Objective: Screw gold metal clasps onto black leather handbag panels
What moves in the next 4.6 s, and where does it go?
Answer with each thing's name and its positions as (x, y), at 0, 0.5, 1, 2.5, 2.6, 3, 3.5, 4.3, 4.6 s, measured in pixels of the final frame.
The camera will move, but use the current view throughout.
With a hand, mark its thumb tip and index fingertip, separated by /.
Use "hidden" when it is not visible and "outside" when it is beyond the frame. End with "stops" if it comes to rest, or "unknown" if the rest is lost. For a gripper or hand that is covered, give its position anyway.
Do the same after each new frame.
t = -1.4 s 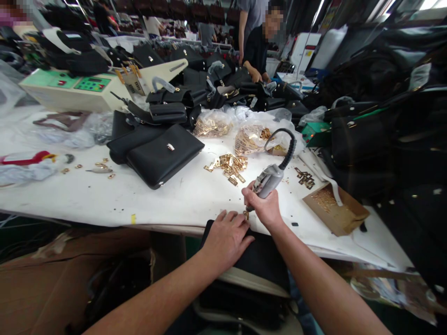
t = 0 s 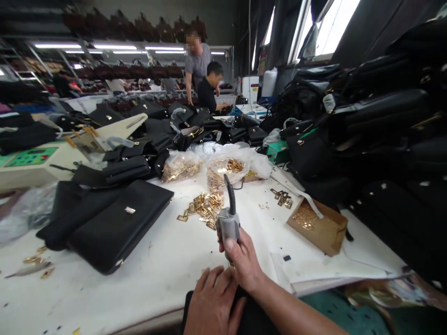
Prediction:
grey electric screwdriver: (228, 231) (234, 235) (248, 234) (236, 237) (233, 216) (247, 235) (254, 240) (291, 178) (284, 177)
black leather handbag: (248, 318) (251, 321) outside hidden (250, 294) (252, 322) (251, 323) (253, 318) (251, 317)
right hand: (230, 240)/(219, 241) (245, 226)/(227, 246) (225, 237)/(232, 241) (211, 240)/(220, 244) (218, 230)/(224, 229) (251, 244)/(248, 229) (272, 202)/(270, 202) (274, 176)/(278, 182) (267, 176)/(271, 182)

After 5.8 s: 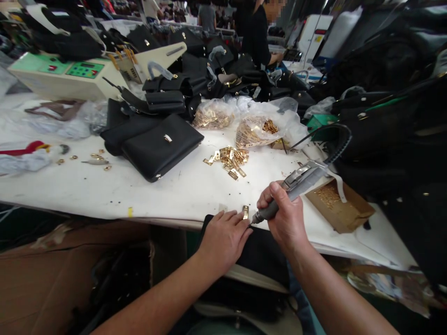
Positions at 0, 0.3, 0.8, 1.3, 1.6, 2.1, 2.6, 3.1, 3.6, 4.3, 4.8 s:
grey electric screwdriver: (291, 190) (291, 190) (293, 190) (296, 190) (296, 190) (295, 191) (295, 192) (296, 191) (281, 187) (255, 188) (248, 191)
black leather handbag: (251, 261) (251, 260) (251, 261) (251, 261) (251, 262) (252, 261) (252, 261) (252, 260) (252, 259) (254, 260) (253, 251)
right hand: (272, 184)/(273, 196) (271, 184)/(273, 197) (271, 186)/(274, 197) (270, 188)/(273, 198) (267, 190)/(270, 200) (269, 190)/(273, 199) (270, 190)/(275, 200) (271, 189)/(274, 198) (255, 187)/(258, 195) (233, 197)/(244, 206) (233, 198)/(237, 195)

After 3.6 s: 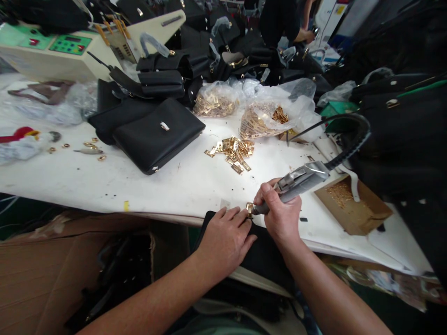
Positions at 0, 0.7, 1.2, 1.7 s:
grey electric screwdriver: (293, 186) (262, 186) (255, 191) (268, 166)
black leather handbag: (256, 261) (257, 261) (256, 251) (255, 247)
right hand: (262, 185)/(266, 194) (237, 196)/(248, 206) (237, 200)/(241, 194) (253, 170)/(253, 169)

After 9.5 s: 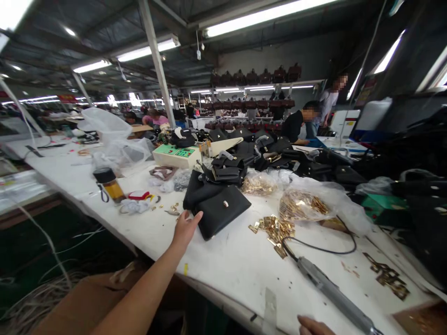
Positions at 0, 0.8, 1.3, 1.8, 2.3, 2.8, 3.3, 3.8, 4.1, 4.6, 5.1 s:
black leather handbag: (222, 210) (200, 257) outside outside outside outside outside outside outside outside outside
gold metal clasp: hidden hidden hidden hidden hidden hidden hidden (277, 251) (285, 265) (301, 307) (303, 310)
left hand: (201, 211)/(194, 210) (170, 231)/(174, 222) outside/(236, 314) outside/(291, 316) (299, 334)/outside (295, 320)/(303, 313) (293, 327)/outside (284, 318)/(287, 311) (286, 321)/(284, 319) (294, 325)/(295, 328) (295, 311)/(301, 307)

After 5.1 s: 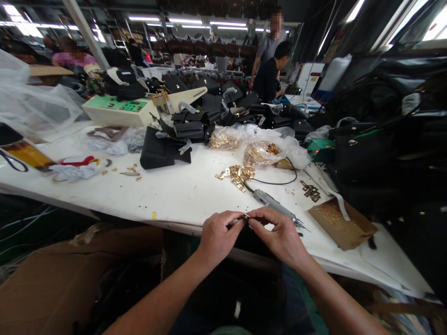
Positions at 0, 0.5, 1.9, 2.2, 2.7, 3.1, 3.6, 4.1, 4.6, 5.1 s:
black leather handbag: (243, 270) (240, 267) (242, 263) (243, 264) (243, 264) (243, 264) (242, 264) (243, 265) (242, 271) (242, 287)
gold metal clasp: (246, 217) (245, 214) (249, 214) (249, 213) (248, 213) (247, 213) (247, 214) (248, 214) (248, 222) (253, 237)
left hand: (242, 221)/(247, 217) (243, 219)/(248, 215) (247, 213)/(249, 216) (247, 212)/(250, 215) (243, 220)/(250, 214) (243, 219)/(249, 215) (244, 219)/(249, 214) (245, 220)/(250, 216) (245, 241)/(245, 235) (254, 262)/(241, 265)
right hand: (251, 221)/(246, 220) (250, 218)/(246, 218) (253, 222)/(248, 217) (253, 220)/(249, 213) (253, 221)/(249, 211) (252, 220)/(248, 211) (251, 212)/(250, 215) (251, 203)/(252, 221) (250, 220)/(251, 224) (252, 235)/(253, 239)

